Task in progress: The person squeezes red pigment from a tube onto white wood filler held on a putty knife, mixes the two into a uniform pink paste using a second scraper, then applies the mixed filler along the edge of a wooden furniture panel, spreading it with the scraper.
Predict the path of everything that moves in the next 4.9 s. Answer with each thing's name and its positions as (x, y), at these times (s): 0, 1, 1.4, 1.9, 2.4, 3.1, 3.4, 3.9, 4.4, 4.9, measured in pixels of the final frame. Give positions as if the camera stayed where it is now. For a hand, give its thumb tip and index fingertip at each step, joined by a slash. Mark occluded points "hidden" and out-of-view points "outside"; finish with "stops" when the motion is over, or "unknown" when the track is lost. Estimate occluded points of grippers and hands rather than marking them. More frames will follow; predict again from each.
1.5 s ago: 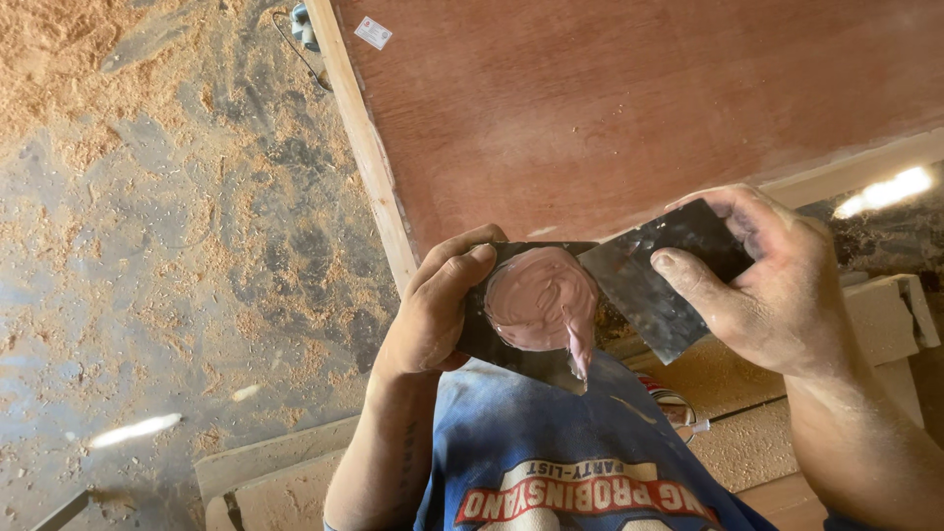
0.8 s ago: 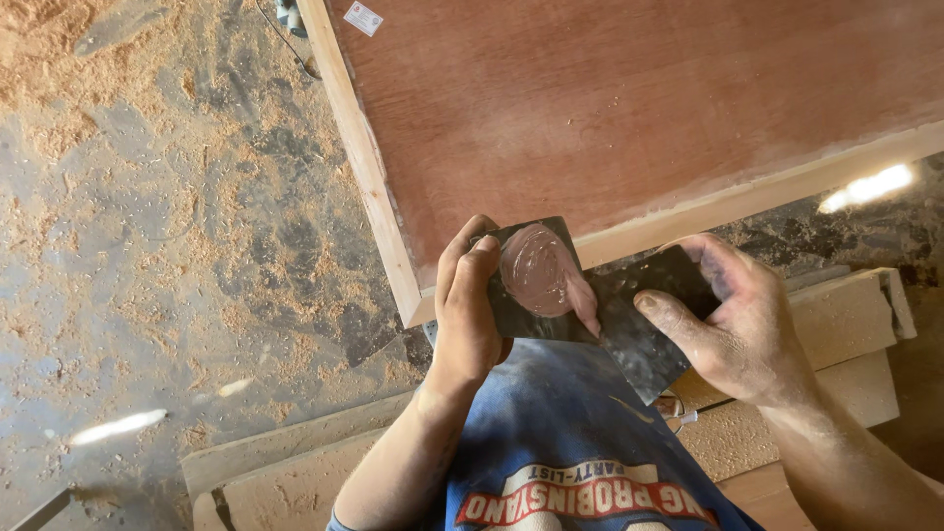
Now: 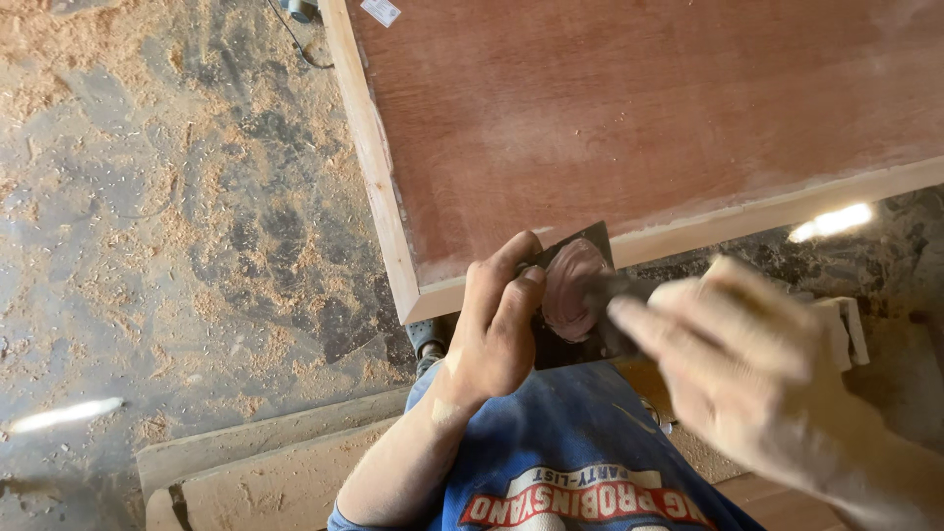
metal putty scraper blade: (572, 298) (562, 289) (575, 298) (579, 307) (575, 313) (565, 308) (565, 305) (576, 313) (578, 320) (554, 317)
dark metal scraper blade: (631, 307) (633, 324) (663, 295) (639, 318) (661, 314) (632, 361) (631, 377) (644, 334) (667, 322) (638, 346)
left hand: (526, 268)/(540, 261) (519, 266)/(529, 251) (537, 287)/(543, 262) (541, 296)/(546, 273) (537, 302)/(544, 279) (523, 293)/(530, 269) (526, 291)/(533, 267) (535, 298)/(541, 276) (541, 311)/(545, 291) (513, 302)/(519, 276)
right hand: (645, 336)/(625, 318) (669, 332)/(634, 314) (686, 318)/(666, 303) (657, 348)/(635, 329) (663, 339)/(627, 334) (655, 374)/(623, 359) (658, 375)/(628, 364) (665, 352)/(635, 328) (668, 347)/(631, 329) (659, 359)/(627, 344)

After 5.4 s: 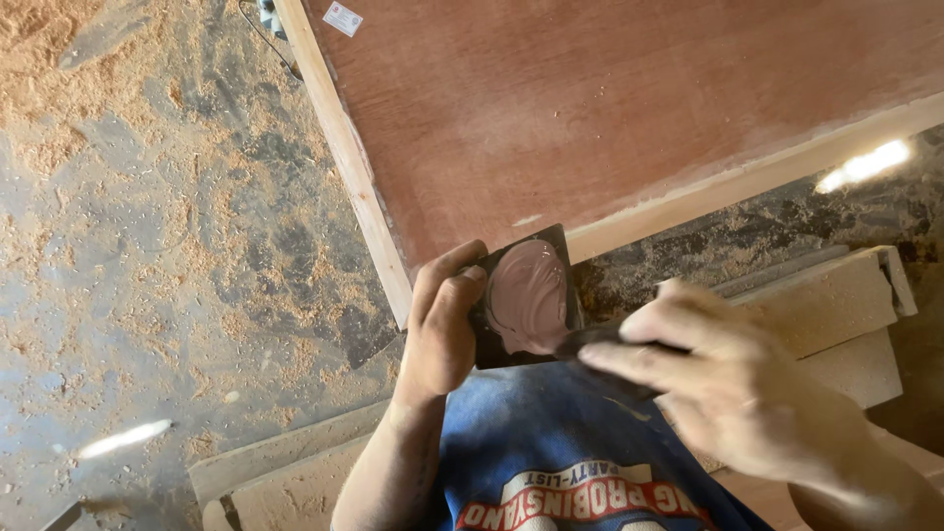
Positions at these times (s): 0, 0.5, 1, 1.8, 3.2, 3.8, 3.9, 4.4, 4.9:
metal putty scraper blade: (524, 298) (521, 263) (515, 238) (526, 239) (571, 295) (563, 275) (564, 274) (573, 242) (643, 229)
dark metal scraper blade: (612, 361) (626, 315) (645, 293) (645, 283) (673, 270) (622, 279) (611, 278) (714, 296) (891, 334)
left hand: (468, 281)/(477, 255) (471, 227)/(504, 218) (446, 212)/(474, 213) (467, 205)/(493, 208) (522, 263)/(528, 238) (559, 227)/(571, 258) (566, 217)/(585, 265) (543, 176)/(559, 188) (598, 149)/(615, 166)
right hand: (651, 350)/(596, 346) (615, 353)/(606, 323) (667, 327)/(656, 301) (660, 271)/(659, 248) (681, 255)/(694, 233) (634, 263)/(634, 244) (626, 263)/(625, 241) (716, 294)/(702, 282) (919, 343)/(937, 338)

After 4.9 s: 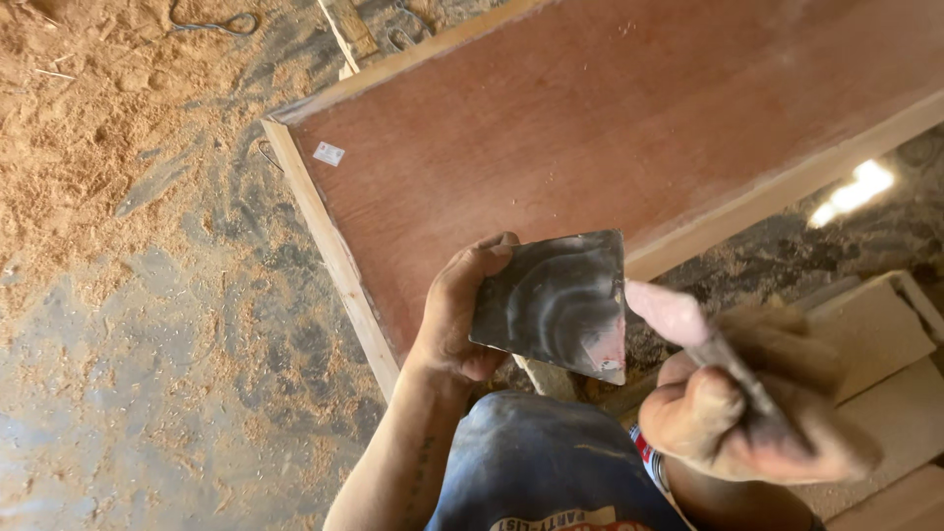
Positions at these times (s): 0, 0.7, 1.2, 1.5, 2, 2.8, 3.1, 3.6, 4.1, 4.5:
metal putty scraper blade: (553, 304) (524, 297) (509, 286) (503, 302) (502, 307) (543, 317) (490, 289) (502, 304) (422, 284) (353, 354)
dark metal scraper blade: (730, 376) (599, 337) (585, 343) (640, 290) (602, 378) (600, 315) (599, 321) (620, 316) (613, 377) (634, 433)
left hand: (504, 244)/(519, 256) (484, 262)/(493, 263) (455, 267)/(463, 269) (462, 285)/(460, 272) (465, 299)/(453, 288) (507, 297)/(515, 282) (456, 276)/(459, 263) (467, 298)/(453, 287) (386, 288)/(379, 271) (311, 367)/(332, 326)
right hand: (738, 383)/(776, 375) (604, 374)/(614, 370) (600, 346)/(599, 338) (669, 310)/(681, 289) (623, 387)/(634, 359) (613, 295)/(583, 299) (617, 309)/(618, 303) (635, 325)/(658, 311) (626, 386)/(641, 379) (698, 420)/(648, 406)

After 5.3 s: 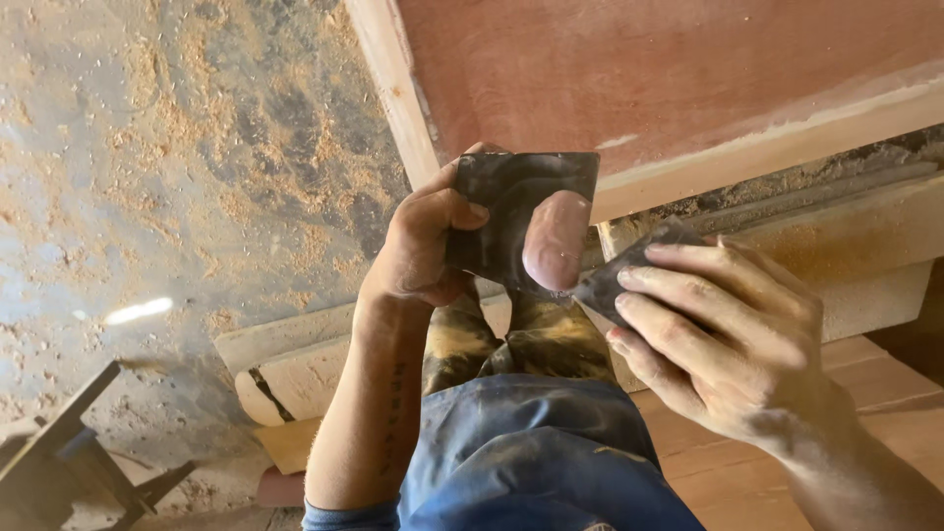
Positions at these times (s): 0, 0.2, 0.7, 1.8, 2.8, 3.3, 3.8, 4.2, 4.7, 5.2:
metal putty scraper blade: (522, 220) (527, 210) (371, 157) (333, 188) (313, 165) (443, 136) (459, 179) (470, 211) (453, 222) (422, 233)
dark metal scraper blade: (643, 274) (628, 270) (485, 322) (460, 282) (486, 307) (660, 259) (773, 260) (672, 204) (655, 207) (634, 205)
left hand: (470, 208)/(512, 168) (484, 191)/(524, 157) (327, 153)/(377, 129) (287, 184)/(324, 159) (260, 165)/(299, 131) (428, 143)/(450, 95) (396, 164)/(403, 108) (449, 230)/(466, 186) (430, 244)/(445, 200) (403, 260)/(415, 217)
right hand: (614, 322)/(627, 298) (588, 310)/(603, 284) (480, 320)/(477, 305) (458, 284)/(465, 274) (477, 305)/(478, 290) (698, 251)/(665, 223) (715, 249)/(724, 227) (635, 242)/(636, 221) (612, 241)/(617, 225) (588, 238)/(596, 223)

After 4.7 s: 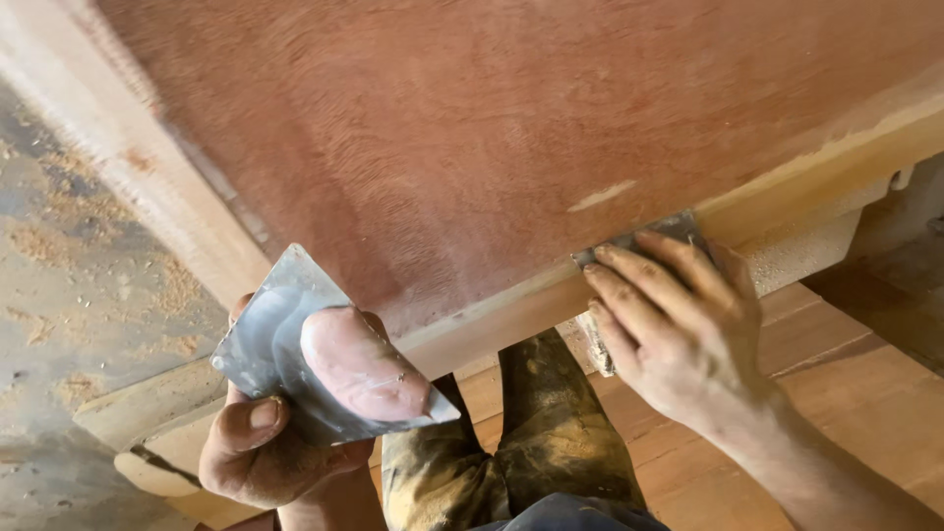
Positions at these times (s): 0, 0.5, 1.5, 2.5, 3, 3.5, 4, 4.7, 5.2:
metal putty scraper blade: (327, 351) (275, 376) (569, 263) (773, 155) (858, 102) (803, 108) (771, 69) (714, 112) (713, 120)
dark metal scraper blade: (646, 254) (618, 258) (776, 193) outside (930, 223) (905, 147) (928, 144) (893, 158) (838, 195)
left hand: (290, 406)/(304, 314) (244, 440)/(256, 349) (565, 307)/(559, 212) (728, 202)/(734, 128) (827, 122)/(819, 59) (762, 146)/(765, 85) (733, 116)/(741, 52) (666, 155)/(673, 91) (659, 163)/(671, 99)
right hand: (587, 308)/(591, 282) (553, 312)/(562, 286) (716, 254)/(727, 216) (924, 293)/(929, 249) (897, 268)/(898, 246) (842, 202)/(848, 175) (868, 195)/(874, 158) (826, 201)/(827, 166) (772, 232)/(777, 198)

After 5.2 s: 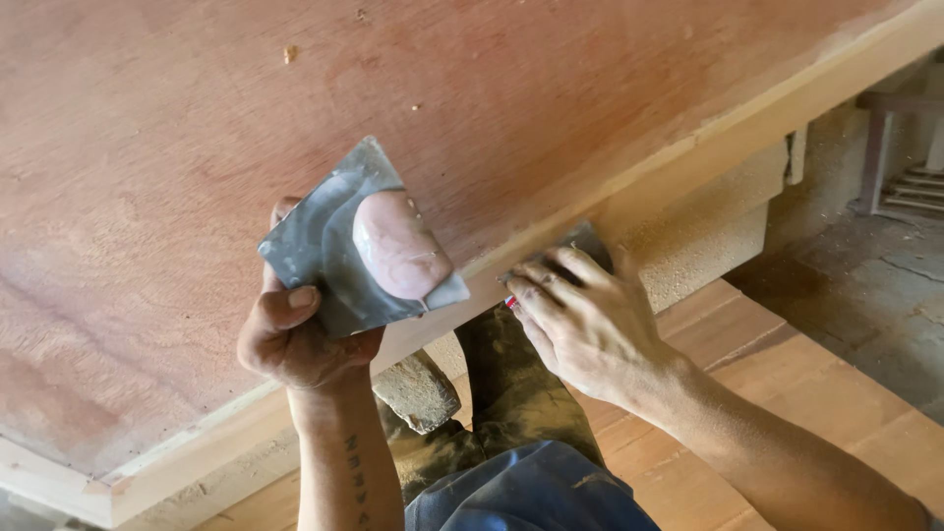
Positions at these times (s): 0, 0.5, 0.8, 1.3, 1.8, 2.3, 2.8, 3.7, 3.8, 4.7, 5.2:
dark metal scraper blade: (563, 261) (621, 273) (695, 222) (709, 150) (730, 133) (682, 192) (611, 223) (844, 136) (820, 114) (877, 49) (911, 48)
right hand: (515, 298)/(515, 268) (607, 288)/(598, 236) (708, 204)/(695, 136) (661, 195)/(664, 164) (682, 182)/(679, 163) (643, 235)/(635, 208) (574, 251)/(575, 227) (804, 174)/(793, 151) (774, 159)/(769, 131) (822, 96)/(826, 76) (864, 79)/(865, 59)

